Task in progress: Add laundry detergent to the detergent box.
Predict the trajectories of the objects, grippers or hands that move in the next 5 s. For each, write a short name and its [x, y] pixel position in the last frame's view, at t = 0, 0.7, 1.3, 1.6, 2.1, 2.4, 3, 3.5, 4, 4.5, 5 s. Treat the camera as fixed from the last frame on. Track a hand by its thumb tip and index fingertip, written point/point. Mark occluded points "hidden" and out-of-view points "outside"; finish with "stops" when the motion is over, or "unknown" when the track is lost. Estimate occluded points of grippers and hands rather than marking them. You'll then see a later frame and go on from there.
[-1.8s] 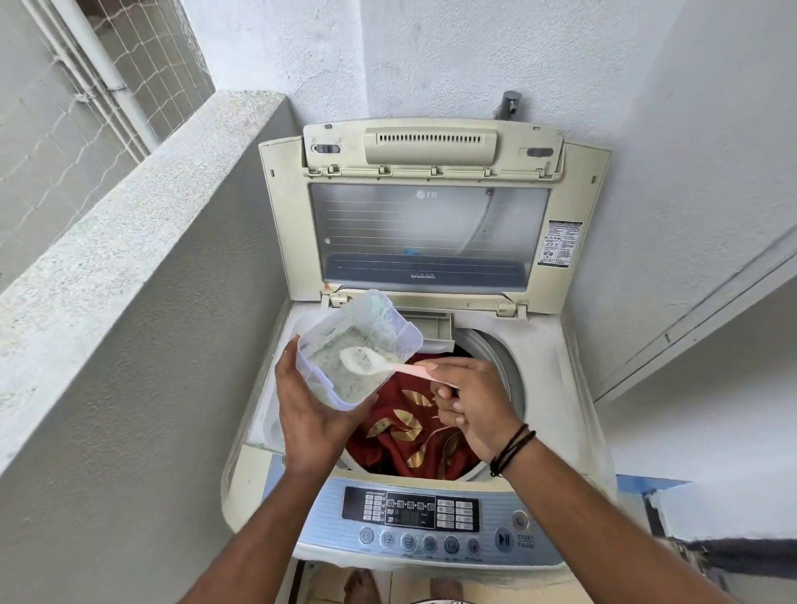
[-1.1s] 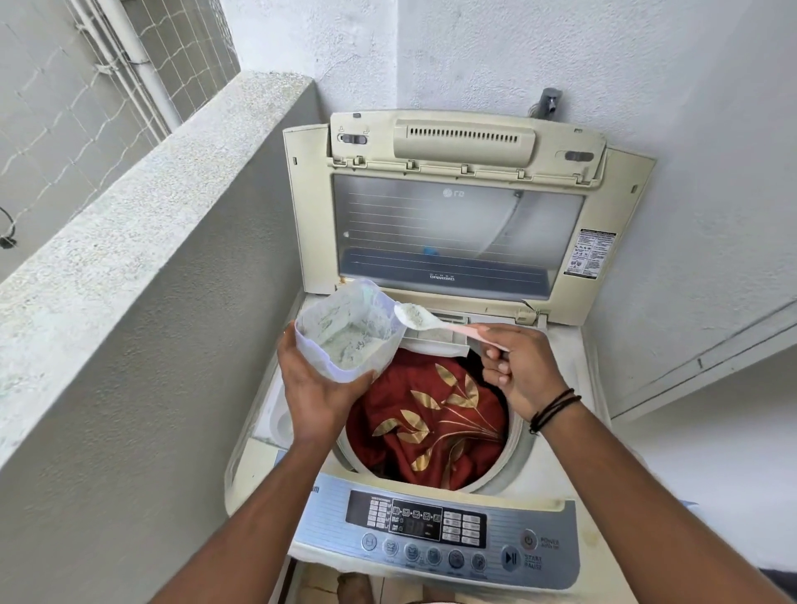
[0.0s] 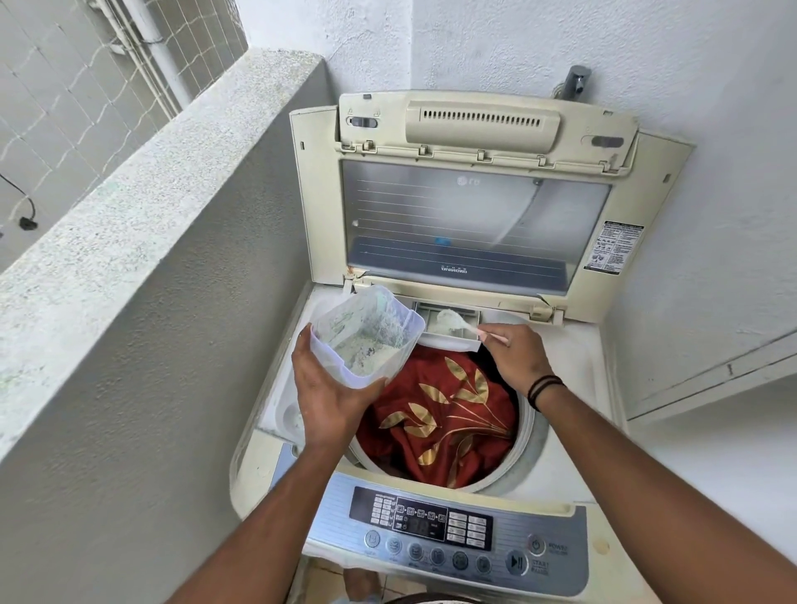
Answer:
translucent plastic detergent tub: [366, 338] [374, 330] [346, 308] [265, 327] [80, 306] outside [10, 299] [2, 303] outside outside hidden
pink plastic spoon: [471, 329] [488, 321] [392, 313] [260, 374] outside outside outside outside outside hidden hidden
left hand: [390, 380]/[313, 327] [399, 379]/[316, 322] [368, 380]/[262, 312] [272, 425]/[109, 373] outside outside outside outside outside [319, 311]/[303, 290] [407, 334]/[407, 342]
right hand: [485, 334]/[478, 327] [513, 331]/[508, 331] [439, 288]/[425, 298] [258, 332]/[275, 349] outside outside outside outside outside [352, 273]/[371, 241] [472, 355]/[471, 341]

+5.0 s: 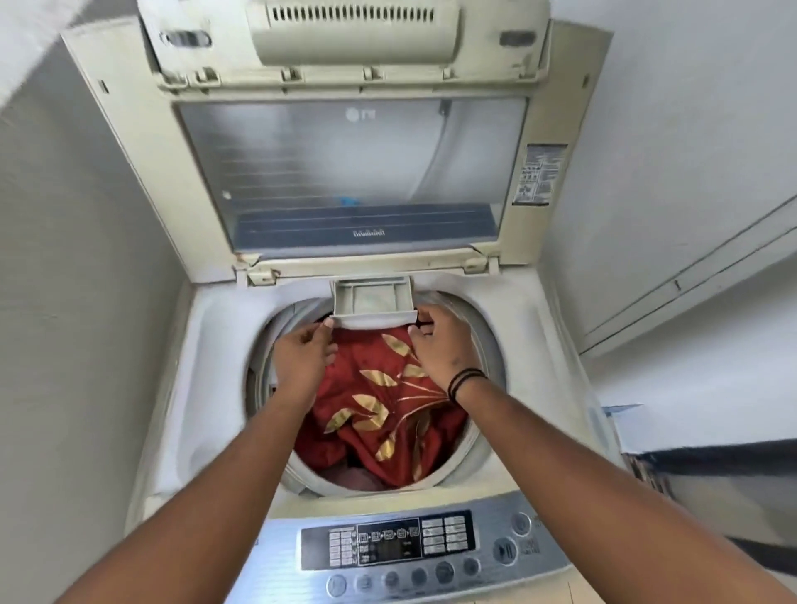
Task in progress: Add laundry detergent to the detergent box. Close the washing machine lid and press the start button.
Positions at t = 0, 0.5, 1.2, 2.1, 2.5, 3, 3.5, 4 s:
washing machine detergent drawer: [374, 303] [373, 299] [373, 287] stops
folding washing machine lid with window: [359, 156] [359, 156] [359, 156] [359, 156] [359, 156] [359, 156] [359, 139] [362, 151]
left hand: [330, 321]/[333, 330] [333, 311]/[342, 322] [334, 284]/[339, 299] [340, 286]/[326, 297] [342, 291]/[327, 296] [344, 324]/[328, 321] [306, 43]/outside [311, 58]/outside
right hand: [410, 328]/[406, 312] [414, 311]/[412, 308] [411, 285]/[413, 289] [410, 279]/[411, 287] [407, 277]/[405, 291] [380, 320]/[399, 292] [369, 31]/outside [385, 41]/outside

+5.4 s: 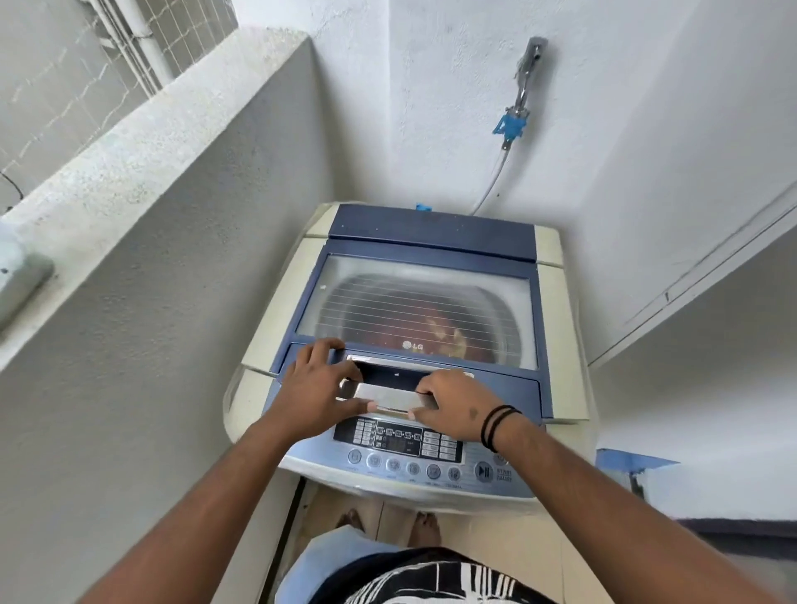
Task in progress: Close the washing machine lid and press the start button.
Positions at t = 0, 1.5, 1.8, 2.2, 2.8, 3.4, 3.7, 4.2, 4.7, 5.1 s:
left hand: [375, 406]/[359, 384] [364, 419]/[365, 373] [365, 418]/[368, 386] [357, 398]/[372, 381] [353, 398]/[372, 377] stops
right hand: [413, 409]/[437, 411] [491, 435]/[486, 421] [505, 509]/[508, 470] [486, 515]/[503, 456] [487, 500]/[506, 454] [474, 523]/[507, 469] [473, 524]/[506, 469] [473, 526]/[506, 470] [467, 523]/[506, 470] [401, 520]/[416, 458]

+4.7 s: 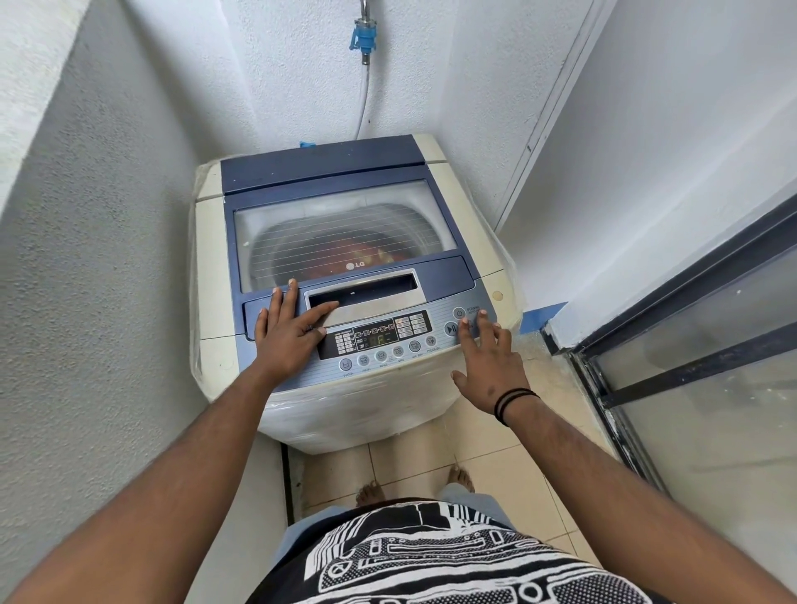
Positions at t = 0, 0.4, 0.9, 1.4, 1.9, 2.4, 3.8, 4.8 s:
right hand: [453, 371]/[466, 319] [406, 387]/[397, 339] [400, 398]/[379, 347] [388, 402]/[365, 350] [395, 403]/[366, 348] [396, 414]/[370, 353] [474, 371]/[468, 315] [474, 372]/[458, 320]

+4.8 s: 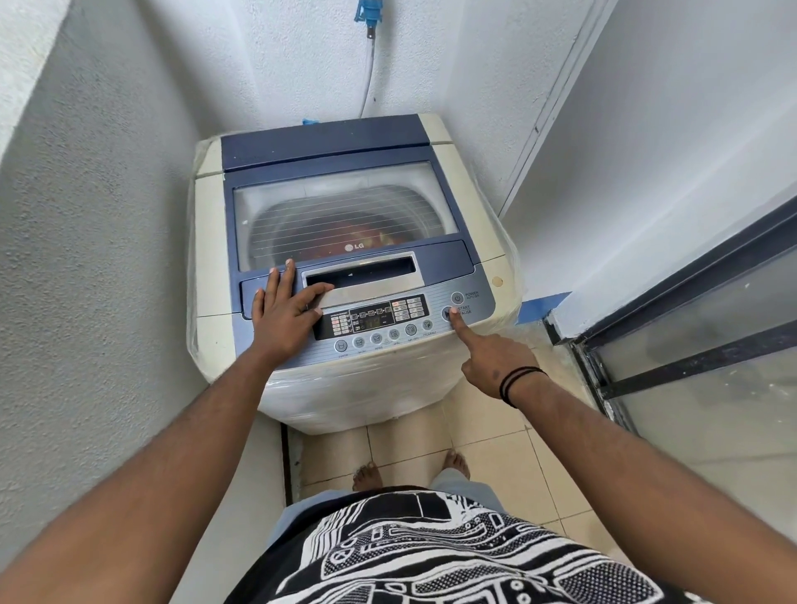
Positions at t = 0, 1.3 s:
right hand: [469, 358]/[455, 305] [458, 377]/[468, 315]

